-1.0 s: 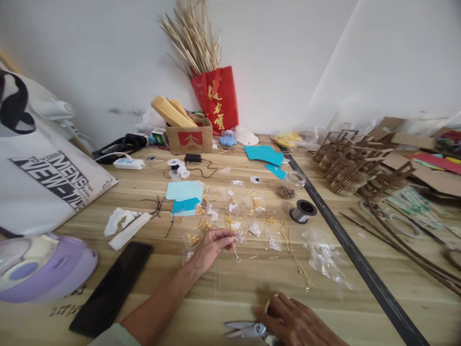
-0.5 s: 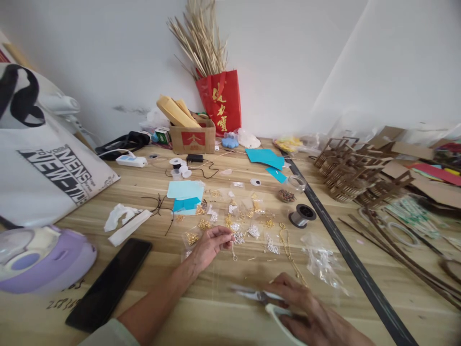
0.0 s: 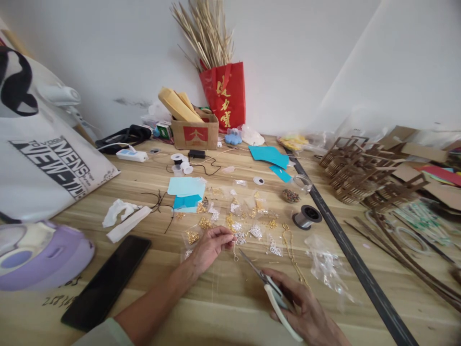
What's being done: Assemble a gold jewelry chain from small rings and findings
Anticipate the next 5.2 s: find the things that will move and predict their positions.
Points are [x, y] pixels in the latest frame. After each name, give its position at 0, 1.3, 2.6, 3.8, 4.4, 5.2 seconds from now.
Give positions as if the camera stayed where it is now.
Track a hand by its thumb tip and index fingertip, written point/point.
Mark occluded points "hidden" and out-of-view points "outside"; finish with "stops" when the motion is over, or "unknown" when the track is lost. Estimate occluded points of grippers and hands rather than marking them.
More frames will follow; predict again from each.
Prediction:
white-handled scissors: [268, 283] [249, 258] [255, 257] [253, 260] [253, 261] hidden
left hand: [233, 237]/[231, 236] [234, 238]/[233, 238] [236, 238]/[234, 238] [239, 247]/[238, 235] [239, 247]/[238, 235] [238, 243]/[237, 235]
right hand: [271, 311]/[260, 275] [254, 269]/[247, 245] [256, 272]/[252, 248] [258, 275]/[250, 251] [259, 274]/[248, 252] unknown

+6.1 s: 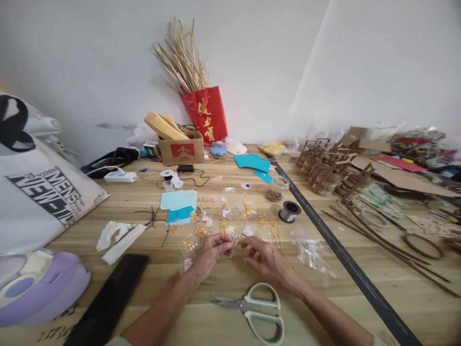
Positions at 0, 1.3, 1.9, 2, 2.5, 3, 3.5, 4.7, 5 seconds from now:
short gold chain with ring clasp: [232, 250] [239, 242] [241, 242] [241, 243] [240, 251] [234, 250] [230, 249] stops
left hand: [235, 246]/[232, 245] [234, 244]/[232, 242] [235, 249]/[235, 249] [235, 250]/[236, 252] [241, 256]/[237, 258] [235, 248]/[232, 253] [230, 244]/[228, 248] stops
right hand: [247, 262]/[239, 252] [245, 238]/[244, 246] [247, 237]/[249, 248] [246, 239]/[248, 250] [243, 247]/[242, 256] [245, 254]/[243, 256] [241, 274]/[234, 276] unknown

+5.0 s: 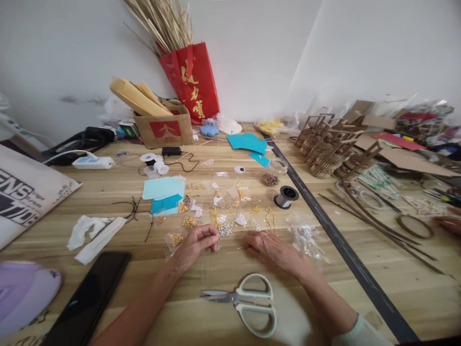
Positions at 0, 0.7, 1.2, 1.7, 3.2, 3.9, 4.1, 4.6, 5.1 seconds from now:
short gold chain with ring clasp: [218, 241] [221, 242] [223, 243] [223, 244] [228, 243] [227, 245] [224, 246] [221, 249] [217, 252]
left hand: [219, 238]/[217, 241] [220, 237]/[218, 242] [222, 239]/[220, 242] [223, 239]/[220, 243] [216, 249]/[217, 251] [208, 256]/[210, 260] [206, 259]/[208, 262] [205, 262]/[207, 266] [205, 262]/[205, 268]
right hand: [251, 248]/[251, 253] [245, 247]/[243, 252] [253, 244]/[254, 248] [251, 250]/[252, 253] [242, 238]/[241, 241] [248, 239]/[240, 237] [246, 238]/[240, 237] [234, 242]/[233, 244] [232, 244]/[232, 247]

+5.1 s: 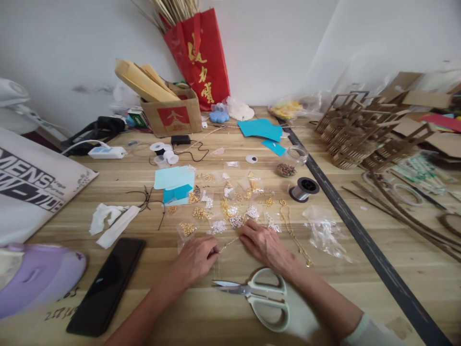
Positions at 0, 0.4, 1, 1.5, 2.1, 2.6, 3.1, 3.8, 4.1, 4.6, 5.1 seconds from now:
white-handled scissors: [250, 291] [250, 291] [251, 292] [261, 289] [320, 240] [283, 263] [268, 264] [262, 261] [261, 260] [261, 260] [267, 263]
short gold chain with ring clasp: [228, 244] [233, 241] [244, 234] stops
left hand: [216, 253]/[216, 259] [214, 253]/[213, 262] [237, 234]/[238, 235] [240, 232]/[239, 238] stops
right hand: [243, 236]/[243, 239] [252, 250]/[251, 252] [269, 299]/[247, 283] [280, 296]/[258, 290] [323, 259]/[300, 226] [297, 258]/[268, 262] [274, 256]/[254, 270] [267, 252]/[250, 263] [264, 252]/[248, 263] [262, 255]/[248, 266] [269, 258]/[261, 279]

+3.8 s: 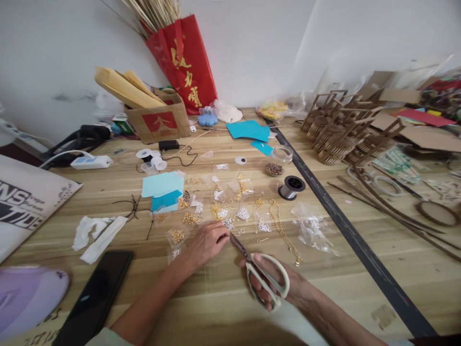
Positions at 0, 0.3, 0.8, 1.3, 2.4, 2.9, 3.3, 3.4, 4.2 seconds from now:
white-handled scissors: [252, 262] [251, 262] [251, 262] [256, 265] [312, 257] [301, 255] [280, 270] [274, 282] [261, 293]
left hand: [228, 236]/[229, 241] [228, 236]/[229, 242] [228, 236]/[228, 242] [229, 233]/[228, 240] [265, 250]/[271, 243] [266, 336]/[278, 289] [237, 292]/[242, 286] [216, 269]/[219, 268] [205, 262]/[206, 271]
right hand: [255, 254]/[241, 266] [252, 254]/[239, 266] [251, 257]/[239, 269] [257, 259]/[251, 281] [317, 262]/[293, 244] [301, 269]/[287, 251] [289, 283]/[275, 268] [285, 294]/[267, 276] [257, 281]/[255, 276]

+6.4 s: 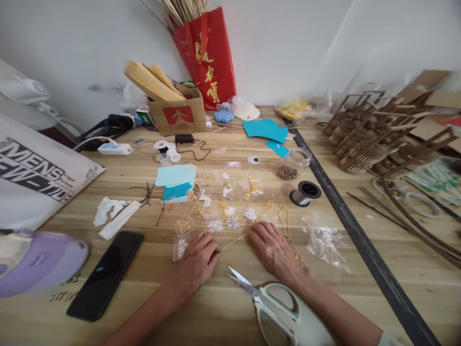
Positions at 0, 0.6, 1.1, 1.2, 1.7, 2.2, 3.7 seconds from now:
left hand: [216, 251]/[217, 257] [219, 255]/[220, 259] [215, 257]/[215, 260] [215, 257]/[214, 261] [211, 258]/[209, 263] [207, 260]/[206, 267] [206, 257]/[205, 265]
right hand: [255, 240]/[247, 235] [256, 238]/[252, 238] [257, 237]/[252, 237] [257, 236]/[252, 238] [257, 235]/[251, 235] [261, 242]/[259, 247] [267, 251]/[258, 256]

